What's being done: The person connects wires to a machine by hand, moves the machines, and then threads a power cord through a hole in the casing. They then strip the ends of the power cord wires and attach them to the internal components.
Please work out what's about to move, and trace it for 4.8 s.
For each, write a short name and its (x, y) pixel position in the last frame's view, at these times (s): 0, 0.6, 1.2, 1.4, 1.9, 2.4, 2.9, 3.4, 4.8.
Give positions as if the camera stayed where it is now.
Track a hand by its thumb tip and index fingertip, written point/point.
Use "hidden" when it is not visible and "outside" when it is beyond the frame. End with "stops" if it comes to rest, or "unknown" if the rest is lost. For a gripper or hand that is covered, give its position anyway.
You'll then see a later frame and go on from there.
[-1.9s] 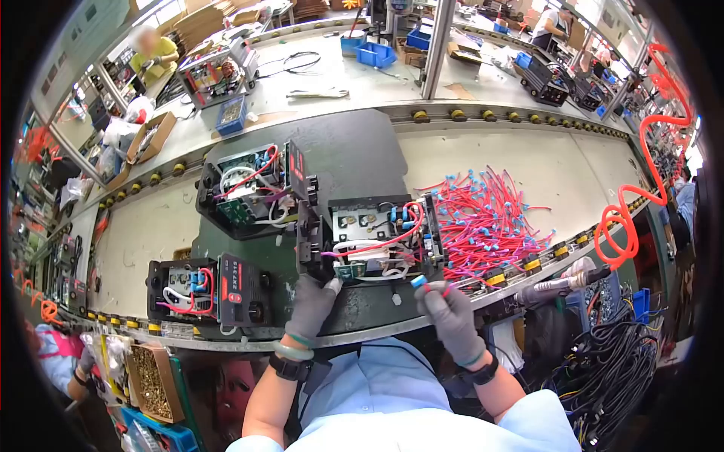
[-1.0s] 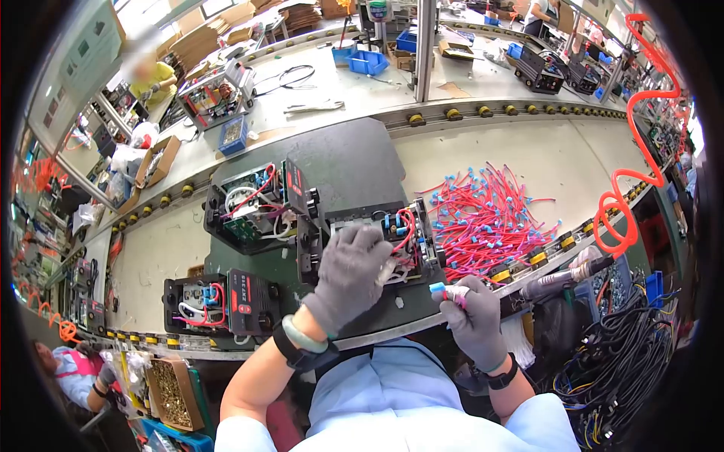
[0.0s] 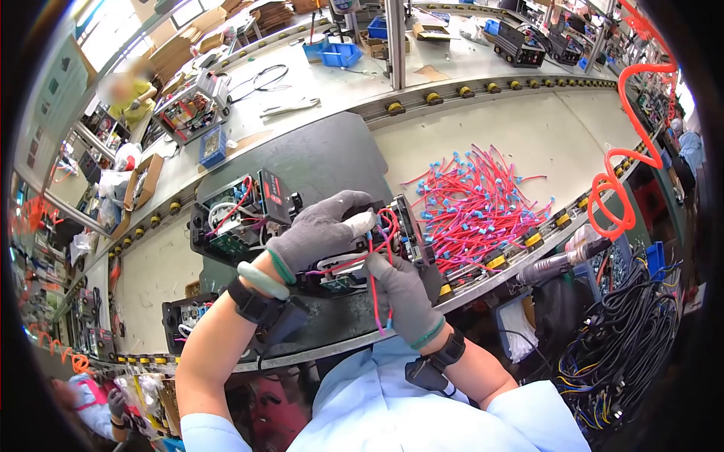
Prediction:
open black welding machine: (362, 249) (367, 246) (363, 242) (363, 242) (364, 243) (370, 242) (362, 246) (346, 251) (347, 252)
red wire with blue and purple terminals: (373, 285) (364, 286) (365, 290) (364, 288) (365, 292) (368, 292) (381, 285) (361, 297) (333, 266)
red wire with blue and purple terminals: (390, 314) (388, 312) (393, 314) (392, 312) (394, 311) (397, 308) (413, 290) hidden hidden
left hand: (370, 219)/(363, 205) (372, 227)/(372, 201) (357, 224)/(365, 202) (360, 220)/(367, 199) (371, 224)/(365, 201) (377, 231)/(375, 204) (379, 231)/(368, 205) (338, 328)/(335, 316) (278, 248)/(284, 231)
right hand: (370, 255)/(365, 269) (370, 252)/(364, 267) (370, 257)/(359, 271) (373, 252)/(359, 267) (377, 250)/(361, 265) (378, 249)/(367, 264) (388, 302)/(381, 290) (348, 303)/(342, 289) (320, 269)/(321, 267)

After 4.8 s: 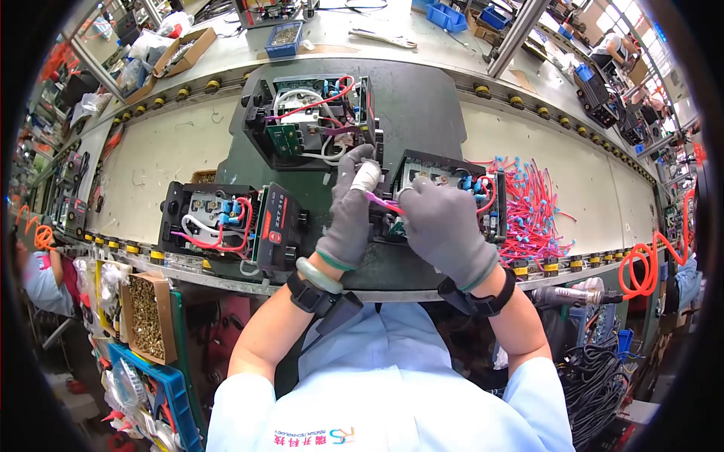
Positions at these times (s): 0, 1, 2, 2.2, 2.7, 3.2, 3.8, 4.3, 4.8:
open black welding machine: (436, 201) (465, 225) (460, 230) (461, 229) (449, 228) (454, 225) (446, 223) stops
red wire with blue and purple terminals: (398, 209) (454, 243) stops
red wire with blue and purple terminals: hidden (530, 232) (538, 224) (549, 241) (526, 259) (528, 261) (521, 274) (401, 333) (397, 376)
left hand: (370, 165)/(376, 150) (481, 259)/(487, 237) (492, 249)/(493, 232) (475, 255)/(487, 224) (466, 250)/(489, 225) (474, 239)/(478, 229) (464, 242)/(475, 232) (367, 318)/(381, 314) (342, 369)/(369, 336)
right hand: (408, 207)/(412, 205) (522, 226)/(510, 223) (537, 228)/(529, 219) (553, 246)/(540, 234) (533, 239)/(520, 231) (535, 237)/(520, 229) (532, 248)/(520, 239) (425, 347)/(418, 340) (356, 366)/(335, 344)

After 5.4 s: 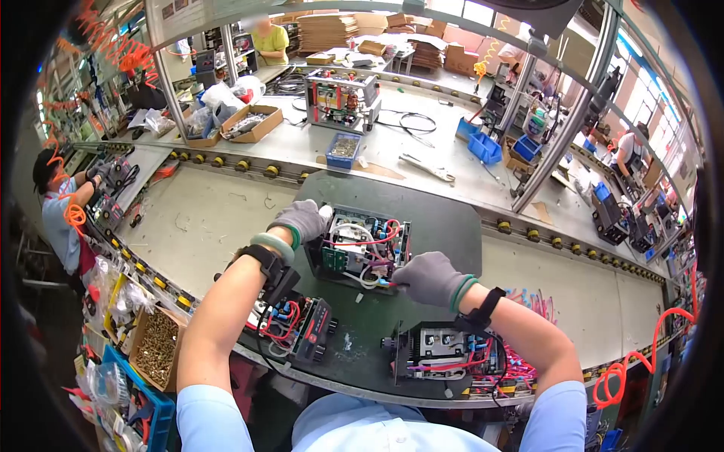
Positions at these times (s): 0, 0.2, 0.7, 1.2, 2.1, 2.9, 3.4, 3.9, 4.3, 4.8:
open black welding machine: (360, 249) (366, 259) (369, 257) (363, 261) (362, 263) (362, 262) (360, 263) (360, 262) (364, 261) (365, 255)
red wire with blue and purple terminals: (398, 282) (418, 283) (428, 269) (402, 275) (393, 282) (394, 272) (393, 273) (392, 282) (391, 282) (367, 281)
left hand: (334, 211)/(311, 217) (322, 248)/(305, 246) (381, 265)/(384, 257) (370, 222)/(369, 209) (385, 237)/(373, 226) (388, 235)/(376, 225) (384, 238)/(375, 226) (385, 238)/(379, 222) (385, 242)/(372, 231) (366, 280)/(361, 273)
right hand: (404, 285)/(402, 285) (423, 287)/(420, 286) (413, 243)/(410, 240) (392, 255)/(394, 260) (383, 255)/(387, 261) (387, 251)/(387, 256) (383, 255)/(384, 257) (384, 255)/(385, 259) (382, 272)/(389, 257) (367, 286)/(363, 275)

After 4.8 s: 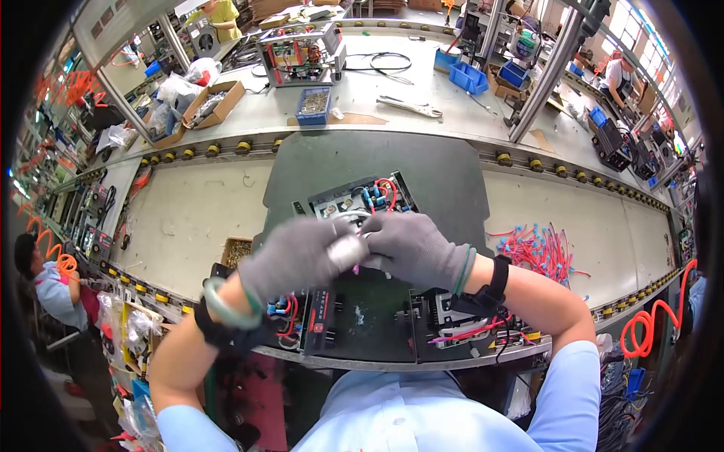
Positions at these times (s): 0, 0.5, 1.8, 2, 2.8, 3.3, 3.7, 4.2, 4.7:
red wire with blue and purple terminals: (362, 258) hidden (332, 244) (331, 244) (358, 223) stops
left hand: (361, 256)/(354, 247) (336, 251)/(327, 247) (326, 265)/(282, 213) (325, 261)/(283, 210) (370, 231)/(381, 204) (366, 228)/(374, 210) (393, 220)/(387, 216) (392, 237)/(387, 217) (257, 257)/(267, 242)
right hand: (364, 261)/(357, 249) (352, 247)/(353, 241) (351, 243)/(350, 238) (346, 243)/(346, 236) (477, 215)/(472, 209) (516, 297)/(515, 284) (502, 309)/(502, 300) stops

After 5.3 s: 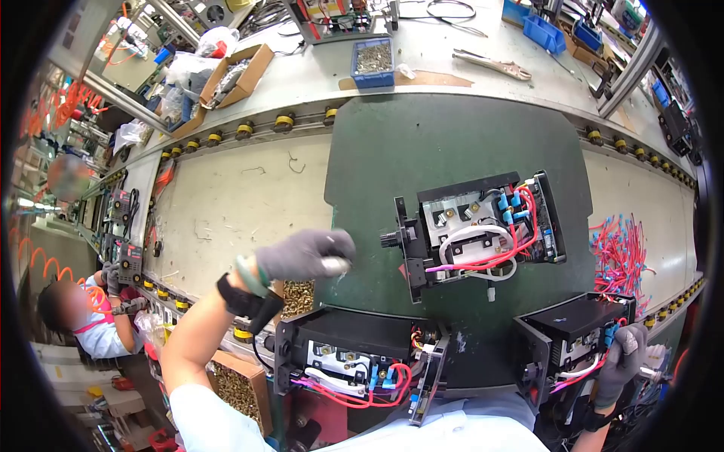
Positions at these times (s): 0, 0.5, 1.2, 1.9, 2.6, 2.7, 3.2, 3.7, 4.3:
small black plastic cap nut: (343, 260) (243, 303) (385, 237) (392, 234) (383, 234) (384, 236) (384, 234) (390, 240) (391, 235)
left hand: (345, 269)/(349, 259) (231, 316)/(242, 273) (374, 227)/(380, 244) (392, 240)/(391, 217) (371, 223)/(382, 225) (373, 224)/(383, 226) (369, 213)/(380, 225) (382, 229)/(390, 244) (387, 251)/(388, 220)

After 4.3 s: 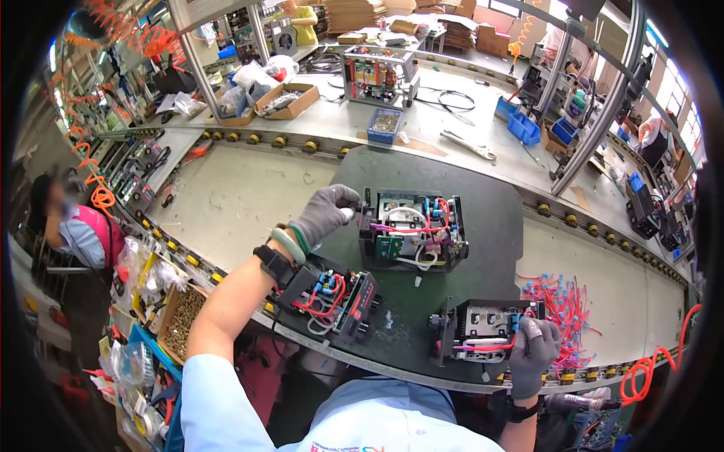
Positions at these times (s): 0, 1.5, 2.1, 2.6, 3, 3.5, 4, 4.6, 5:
open black welding machine: (412, 231) (412, 231) (412, 231) (412, 231) (414, 230) (410, 231) (426, 216) (435, 230) (435, 230)
open black welding machine: (328, 301) (328, 301) (328, 301) (328, 301) (328, 301) (328, 301) (328, 301) (317, 287) (314, 285)
left hand: (353, 214)/(359, 200) (397, 339)/(413, 313) (448, 347)/(444, 315) (375, 375)/(392, 333) (387, 227)/(369, 224) (382, 210)/(367, 213) (395, 187)/(382, 187) (260, 276)/(262, 263) (266, 295)/(275, 281)
right hand: (523, 330)/(525, 321) (529, 335)/(531, 325) (519, 351)/(519, 345) (582, 314)/(576, 298) (484, 223)/(479, 204) (454, 218)/(447, 218) (468, 210)/(466, 209) (545, 369)/(529, 360) (424, 379)/(414, 371)

